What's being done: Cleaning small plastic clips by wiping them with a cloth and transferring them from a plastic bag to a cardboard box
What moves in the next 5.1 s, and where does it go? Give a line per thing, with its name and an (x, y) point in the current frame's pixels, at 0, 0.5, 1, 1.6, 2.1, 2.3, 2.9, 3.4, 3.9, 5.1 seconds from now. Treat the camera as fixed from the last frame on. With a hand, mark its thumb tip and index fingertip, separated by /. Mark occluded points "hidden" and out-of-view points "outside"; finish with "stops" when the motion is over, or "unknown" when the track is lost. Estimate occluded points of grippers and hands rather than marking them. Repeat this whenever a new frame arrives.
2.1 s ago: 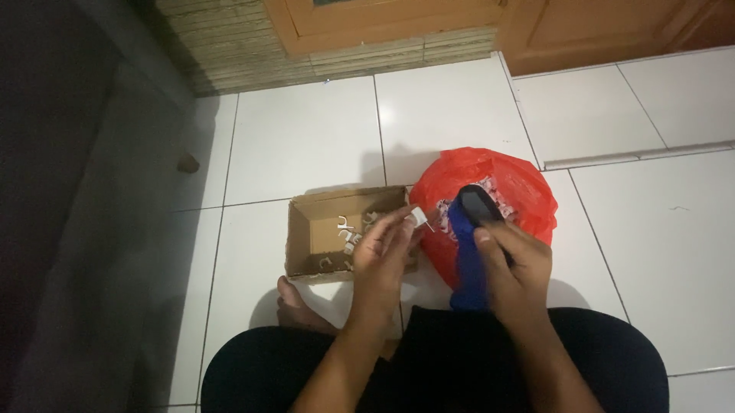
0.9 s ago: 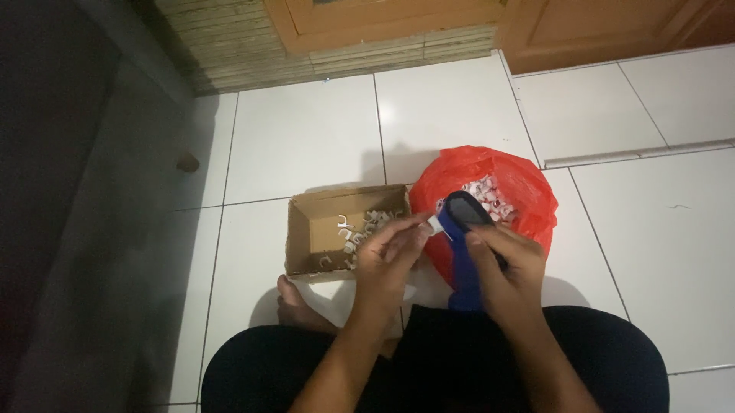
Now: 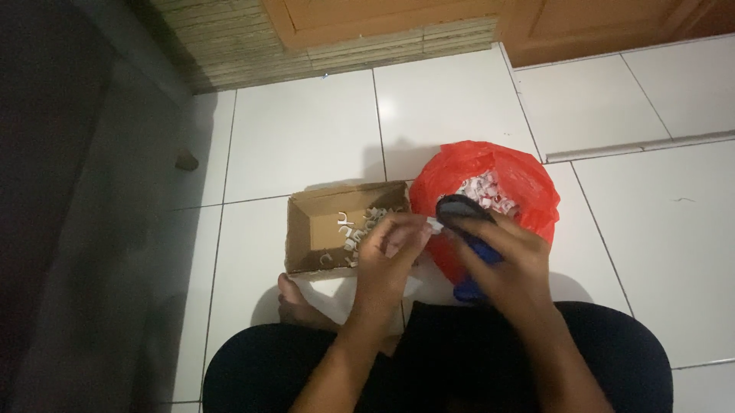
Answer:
small white plastic clip: (434, 225) (413, 216) (421, 219) (424, 218) (432, 222) (426, 220) (424, 218) (434, 225) (426, 222) (416, 222)
left hand: (428, 229)/(426, 225) (410, 220)/(399, 198) (427, 231)/(405, 201) (421, 231)/(414, 214) (435, 234)/(427, 215) (424, 232)/(426, 216) (425, 230)/(418, 223) (429, 232)/(426, 224) (419, 228)/(415, 220) (407, 226)/(407, 220)
right hand: (452, 239)/(449, 226) (479, 222)/(480, 208) (448, 242)/(441, 227) (451, 242)/(444, 229) (454, 240)/(447, 226) (449, 241)/(442, 228) (448, 244)/(445, 230) (453, 236)/(448, 231) (448, 239)/(443, 230) (448, 245)/(441, 233)

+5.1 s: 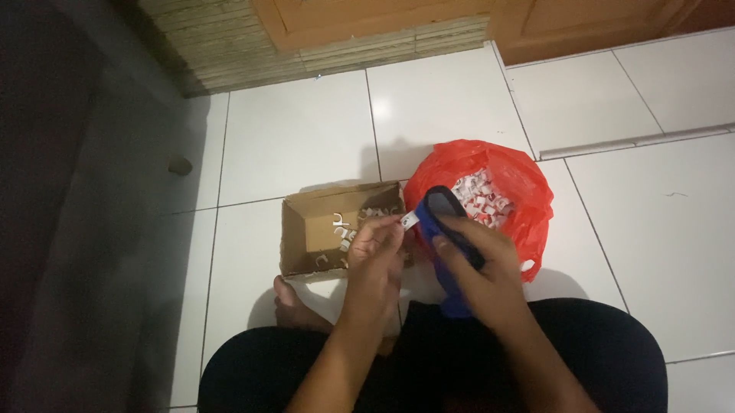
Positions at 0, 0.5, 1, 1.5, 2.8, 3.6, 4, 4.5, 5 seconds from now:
blue cloth with black trim: (450, 241) (464, 247) (565, 241) (623, 246) (611, 245) (612, 241) (581, 244) (444, 240) (432, 241)
small white plastic clip: (409, 220) (396, 209) hidden hidden hidden hidden hidden hidden hidden
left hand: (400, 225)/(400, 219) (395, 218)/(390, 213) (367, 234)/(371, 230) (466, 219)/(474, 201) (471, 195)/(473, 198) (481, 193)/(462, 180) (476, 195)/(481, 187) (378, 212)/(368, 204) (385, 224)/(388, 206)
right hand: (439, 243)/(432, 231) (461, 225)/(455, 223) (633, 187)/(628, 196) outside/(732, 208) (720, 186)/(705, 187) (711, 181)/(705, 191) (652, 178)/(644, 183) (422, 248)/(413, 223) (417, 254)/(408, 228)

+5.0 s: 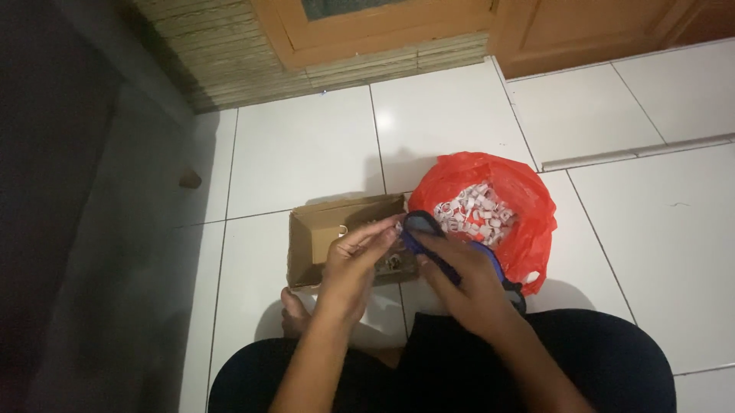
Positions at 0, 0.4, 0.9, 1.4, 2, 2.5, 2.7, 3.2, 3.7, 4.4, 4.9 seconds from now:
blue cloth with black trim: (439, 255) (436, 254) (433, 251) (434, 251) (436, 249) (437, 248) (432, 251) (432, 247) (425, 247) (436, 246) (434, 249)
small white plastic clip: (399, 227) (401, 230) (404, 233) (404, 231) (411, 235) (411, 234) (402, 231) (405, 230) (401, 228) (413, 234) (406, 233)
left hand: (391, 238)/(394, 220) (398, 239)/(401, 218) (405, 237)/(393, 210) (404, 236)/(389, 207) (407, 245)/(392, 211) (406, 243)/(391, 209) (400, 240)/(385, 203) (398, 240)/(387, 208) (400, 232)/(383, 210) (411, 242)/(386, 211) (406, 239)/(378, 205)

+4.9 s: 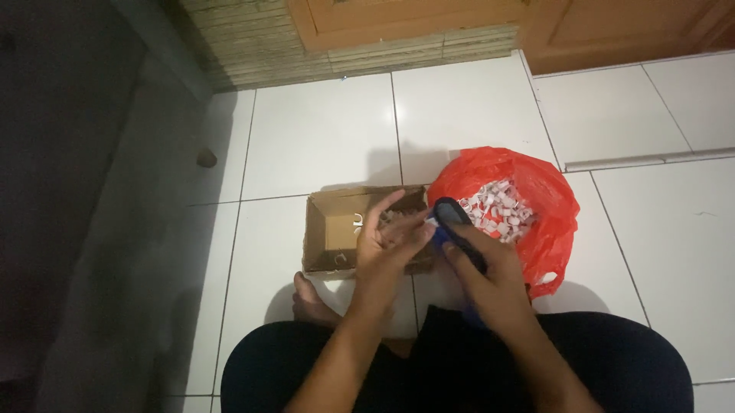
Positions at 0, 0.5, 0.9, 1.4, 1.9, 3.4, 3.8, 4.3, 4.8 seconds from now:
left hand: (434, 228)/(402, 194) (445, 236)/(408, 197) (435, 229)/(401, 192) (439, 235)/(424, 209) (445, 238)/(430, 225) (431, 229)/(420, 222) (437, 233)/(427, 227) (432, 229)/(427, 221) (430, 227)/(426, 220)
right hand: (448, 251)/(439, 244) (451, 251)/(443, 246) (463, 245)/(458, 232) (454, 251)/(444, 237) (459, 252)/(450, 237) (456, 251)/(446, 234) (454, 249)/(450, 233) (449, 247)/(453, 232) (451, 252)/(447, 238)

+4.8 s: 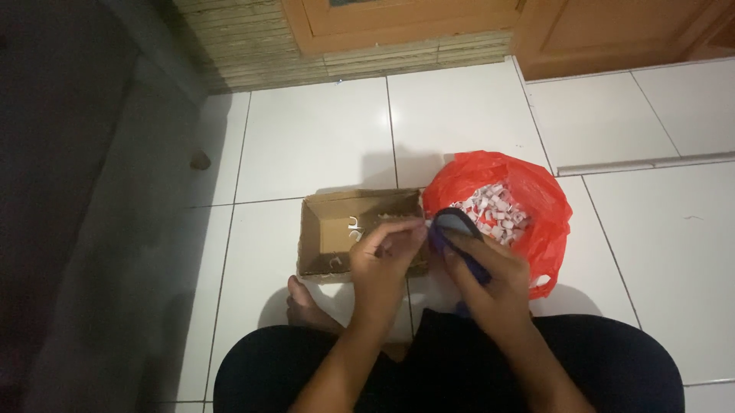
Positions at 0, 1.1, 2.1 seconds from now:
left hand: (425, 231)/(421, 224) (436, 242)/(421, 229) (426, 244)/(404, 217)
right hand: (447, 256)/(442, 242) (454, 257)/(449, 231) (459, 256)/(453, 231)

